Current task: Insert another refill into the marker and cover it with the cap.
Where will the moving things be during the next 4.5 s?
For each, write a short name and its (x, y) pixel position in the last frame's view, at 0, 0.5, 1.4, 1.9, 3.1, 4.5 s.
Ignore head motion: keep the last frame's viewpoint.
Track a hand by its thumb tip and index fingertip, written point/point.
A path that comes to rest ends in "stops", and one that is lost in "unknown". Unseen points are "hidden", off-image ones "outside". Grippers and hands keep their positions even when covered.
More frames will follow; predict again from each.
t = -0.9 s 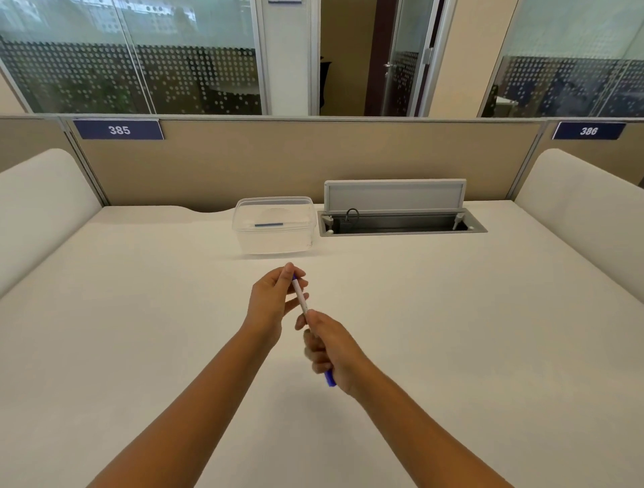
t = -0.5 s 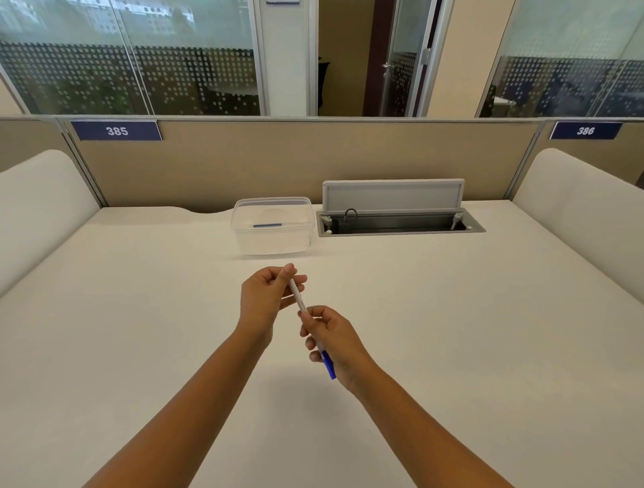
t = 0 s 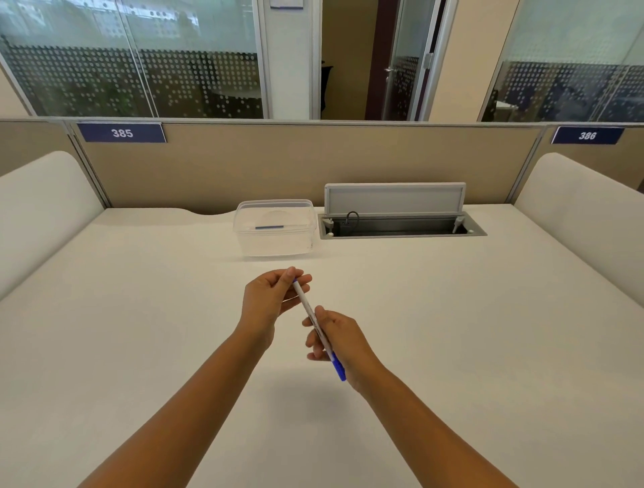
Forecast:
white marker pen with blue cap: (319, 329) (314, 313) (313, 309) (315, 303) (323, 302) (324, 326)
left hand: (289, 267)/(301, 269) (290, 266)/(302, 268) (293, 275)/(310, 276) (298, 271)/(316, 273) (311, 278)/(320, 279) (311, 259)/(322, 266)
right hand: (315, 304)/(301, 322) (310, 306)/(309, 312) (311, 306)/(312, 309) (318, 305)/(312, 304) (322, 303)/(318, 315) (319, 283)/(308, 306)

